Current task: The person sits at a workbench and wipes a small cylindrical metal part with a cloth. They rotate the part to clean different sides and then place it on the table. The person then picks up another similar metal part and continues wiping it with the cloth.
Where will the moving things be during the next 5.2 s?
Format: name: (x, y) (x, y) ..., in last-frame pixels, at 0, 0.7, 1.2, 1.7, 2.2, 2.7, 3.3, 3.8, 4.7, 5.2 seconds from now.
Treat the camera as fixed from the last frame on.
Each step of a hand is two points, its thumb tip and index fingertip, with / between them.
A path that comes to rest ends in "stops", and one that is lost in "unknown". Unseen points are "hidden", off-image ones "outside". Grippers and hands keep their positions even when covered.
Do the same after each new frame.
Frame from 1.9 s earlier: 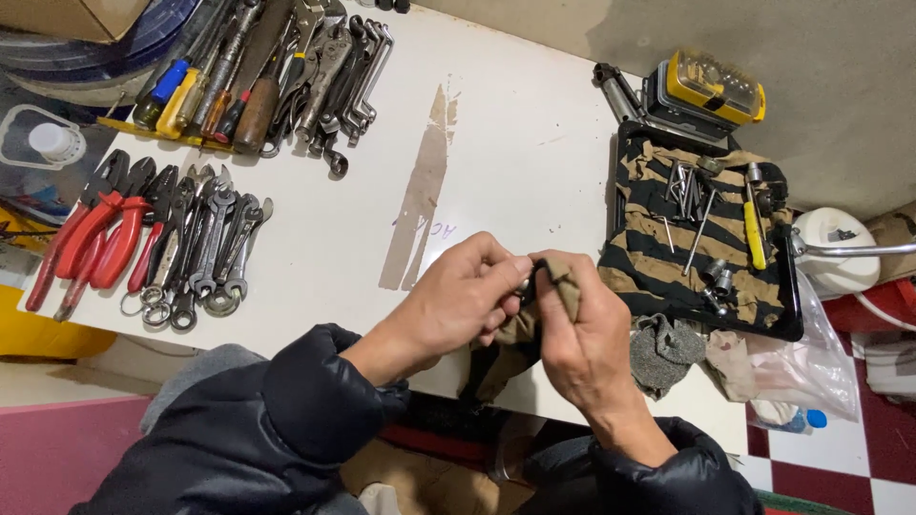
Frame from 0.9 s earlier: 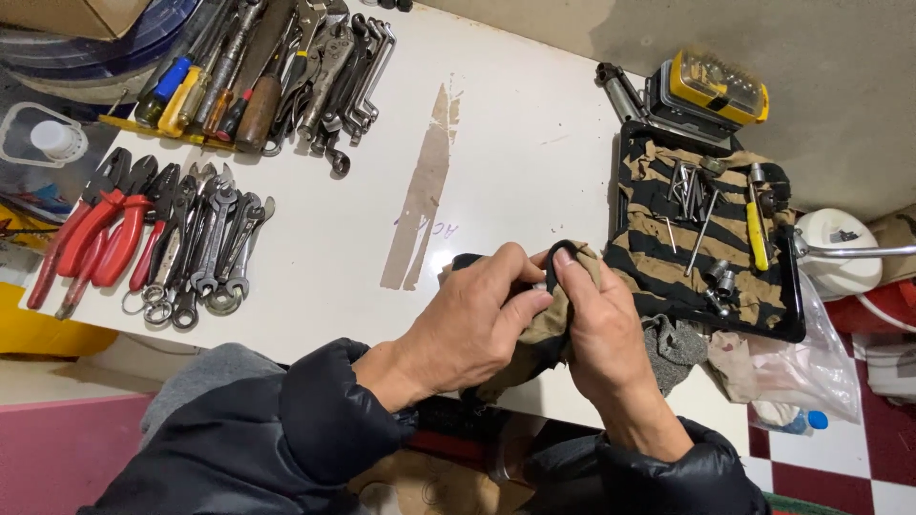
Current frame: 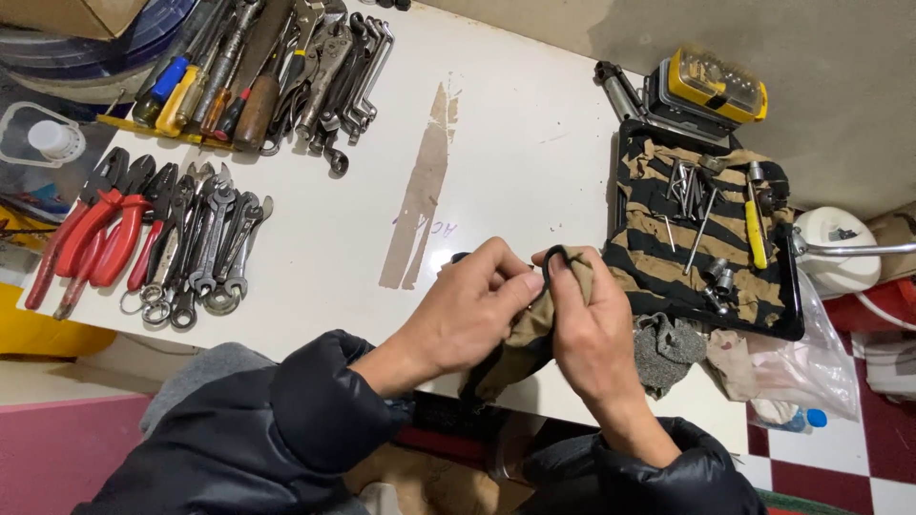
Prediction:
tan and black striped cloth: (530, 326) (540, 310) (551, 292) (530, 292) (543, 302) (529, 309) (534, 314) stops
small cylindrical metal socket: hidden (540, 266) (526, 255) (526, 242) (533, 282) hidden hidden (526, 277) (533, 251) (521, 284)
left hand: (532, 279)/(527, 282) (523, 254)/(527, 262) (511, 242)/(527, 241) (518, 239)/(530, 223) (530, 258)/(553, 251) (514, 242)/(531, 244) (514, 240)/(535, 256) (522, 251)/(540, 264) (515, 246)/(541, 256) (521, 250)/(544, 263)
right hand: (556, 262)/(530, 264) (593, 237)/(559, 239) (583, 259)/(570, 222) (533, 279)/(553, 242) (563, 263)/(560, 228) (534, 265)/(531, 222) (548, 264)/(550, 251) (563, 258)/(555, 244) (549, 269)/(542, 260) (557, 265)/(556, 249)

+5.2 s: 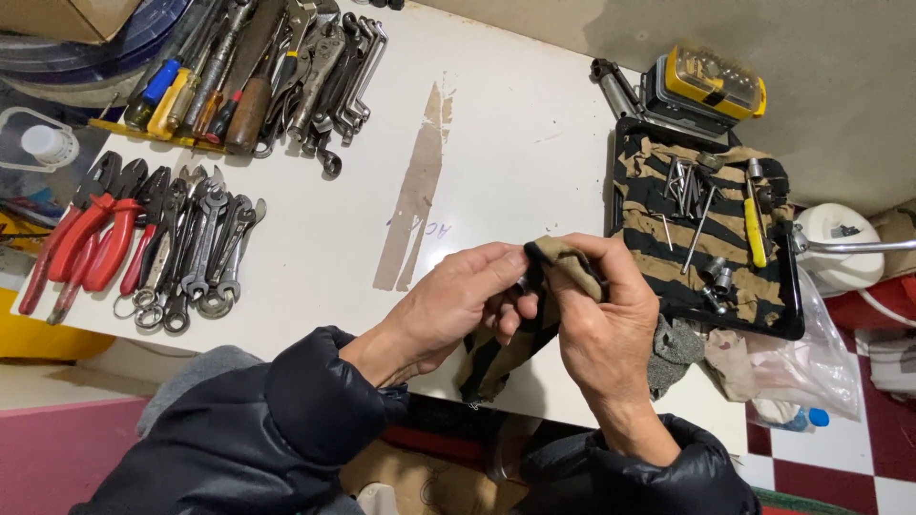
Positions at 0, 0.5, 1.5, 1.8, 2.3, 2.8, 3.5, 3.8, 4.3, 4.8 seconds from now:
small cylindrical metal socket: (518, 286) (508, 286) (522, 257) (515, 251) (517, 247) (518, 244) (523, 247) (520, 256) stops
left hand: (517, 252)/(541, 265) (510, 254)/(535, 269) (518, 245)/(531, 244) (514, 241)/(523, 234) (509, 241)/(522, 229) (509, 241)/(518, 225) (518, 260)/(517, 248) (527, 263)/(514, 267) (524, 260)/(518, 286) (515, 249)/(509, 299)
right hand: (553, 267)/(552, 251) (553, 263)/(545, 251) (565, 253)/(566, 247) (562, 254)/(562, 246) (555, 256)/(558, 250) (557, 258)/(556, 250) (548, 264)/(560, 254) (543, 278)/(556, 255) (547, 277)/(550, 257) (543, 285)/(546, 264)

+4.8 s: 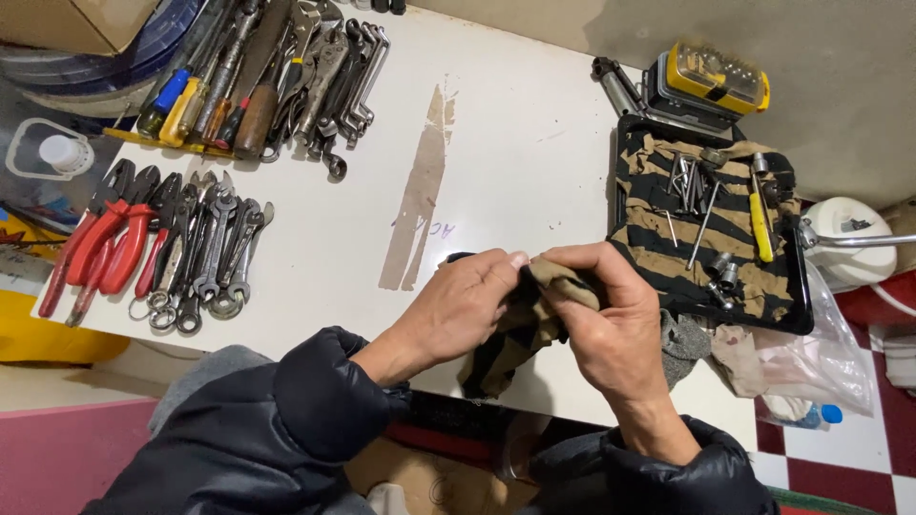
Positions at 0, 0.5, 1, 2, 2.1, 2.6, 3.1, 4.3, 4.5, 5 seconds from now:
tan and black striped cloth: (527, 318) (533, 317) (536, 315) (533, 312) (536, 312) (502, 355) (503, 342) (518, 331) (523, 321) (515, 330)
small cylindrical metal socket: (522, 262) (524, 264) (528, 270) (514, 275) (510, 275) (512, 276) (513, 278) (511, 269) stops
left hand: (514, 251)/(509, 300) (528, 266)/(522, 275) (521, 272)/(519, 271) (501, 267)/(496, 273) (500, 264)/(494, 271) (499, 269)/(502, 279) (512, 282)/(517, 260) (519, 242)/(523, 260) (508, 234)/(520, 261) (510, 274)/(527, 274)
right hand: (542, 285)/(544, 265) (550, 269)/(552, 246) (566, 248)/(567, 227) (608, 232)/(607, 222) (608, 236)/(603, 243) (508, 309)/(497, 271) (545, 282)/(544, 249) (519, 291)/(536, 255) (554, 260)/(568, 237) (531, 263)/(534, 240)

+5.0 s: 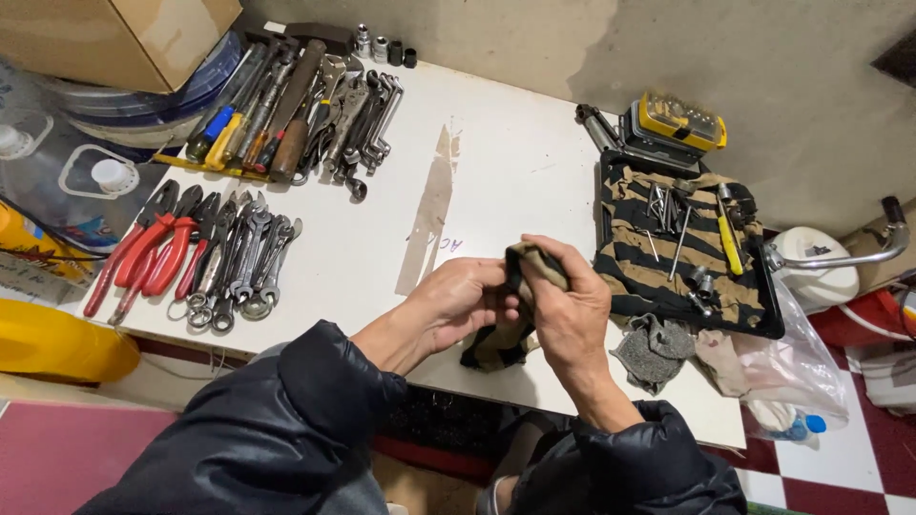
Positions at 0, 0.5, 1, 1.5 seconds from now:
tan and black striped cloth: (518, 309) (536, 290) (517, 316) (500, 318)
left hand: (511, 270)/(526, 272) (501, 249)/(518, 261) (505, 272)/(519, 278) (510, 272)/(524, 279)
right hand: (529, 253)/(531, 235) (586, 231)/(570, 209) (529, 267)/(513, 235) (509, 277)/(502, 234)

